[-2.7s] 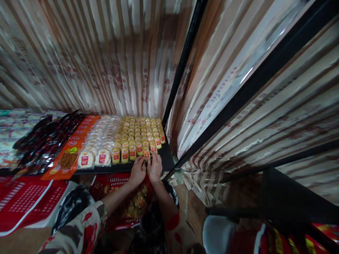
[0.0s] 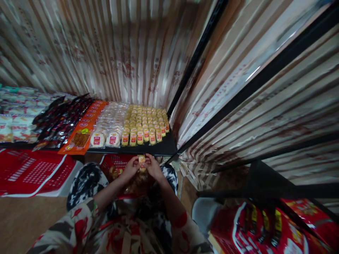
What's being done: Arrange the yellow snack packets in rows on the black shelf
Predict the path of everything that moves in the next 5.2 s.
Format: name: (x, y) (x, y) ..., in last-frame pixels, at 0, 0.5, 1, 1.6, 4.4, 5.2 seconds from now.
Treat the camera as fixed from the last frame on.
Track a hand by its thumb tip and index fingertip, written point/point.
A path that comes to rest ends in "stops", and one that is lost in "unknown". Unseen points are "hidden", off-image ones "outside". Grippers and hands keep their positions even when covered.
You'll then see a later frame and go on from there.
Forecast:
yellow snack packet with red label: (142, 162) (157, 148) (170, 132) (169, 129) stops
left hand: (142, 165)/(141, 160) (156, 149)/(156, 146) (163, 142)/(168, 140) (164, 142)/(166, 138) (138, 173)/(140, 172) (137, 176)/(138, 164)
right hand: (144, 163)/(144, 156) (159, 155)/(160, 146) (170, 138)/(175, 133) (170, 133)/(170, 131) (136, 168)/(136, 168) (144, 162)/(144, 161)

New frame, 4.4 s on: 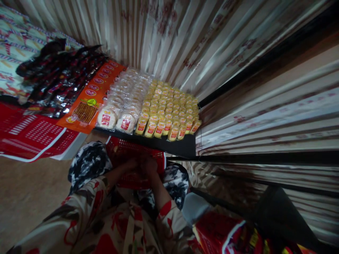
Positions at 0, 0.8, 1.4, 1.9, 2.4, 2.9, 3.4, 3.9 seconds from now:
yellow snack packet with red label: hidden (151, 164) (157, 168) (166, 161) (172, 160) (187, 152) (196, 135) (191, 133)
left hand: (144, 164)/(146, 163) (146, 175)/(149, 161) (157, 179)/(159, 170) (159, 161)/(160, 164) unknown
right hand: (143, 158)/(142, 157) (157, 161)/(156, 159) (168, 163)/(164, 166) (179, 170)/(174, 164) (181, 167)/(181, 158) (185, 158)/(189, 148) (195, 140)/(199, 134) (192, 138)/(194, 132)

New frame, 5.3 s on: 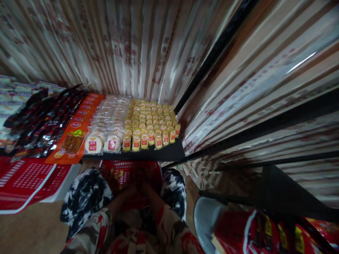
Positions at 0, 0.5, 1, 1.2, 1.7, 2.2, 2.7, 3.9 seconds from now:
yellow snack packet with red label: hidden hidden (138, 173) (139, 171) (140, 175) (146, 176) (155, 155) (151, 140)

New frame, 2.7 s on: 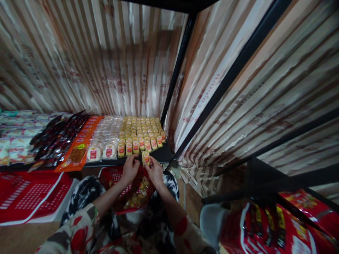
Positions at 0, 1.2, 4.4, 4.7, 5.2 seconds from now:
yellow snack packet with red label: (146, 158) (142, 146) stops
right hand: (147, 163)/(149, 157) (147, 155)/(144, 150) unknown

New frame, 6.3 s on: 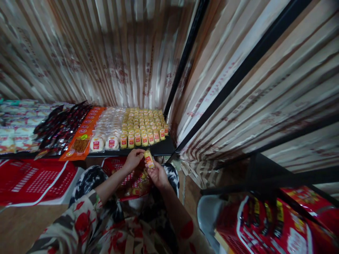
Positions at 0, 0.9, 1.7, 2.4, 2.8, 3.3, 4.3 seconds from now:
yellow snack packet with red label: (149, 160) (153, 154) (163, 141) (170, 132) stops
left hand: (144, 154)/(145, 153) (152, 159)/(148, 158) (160, 150)/(163, 146) (159, 150)/(164, 147) (158, 150)/(163, 148) (158, 151)/(164, 149) (166, 145)/(171, 137)
right hand: (153, 161)/(151, 160) (156, 156)/(157, 154) unknown

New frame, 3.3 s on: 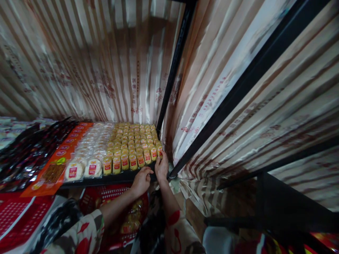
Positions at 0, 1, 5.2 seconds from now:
left hand: (147, 176)/(154, 173) (157, 168)/(162, 158) (156, 163)/(159, 158)

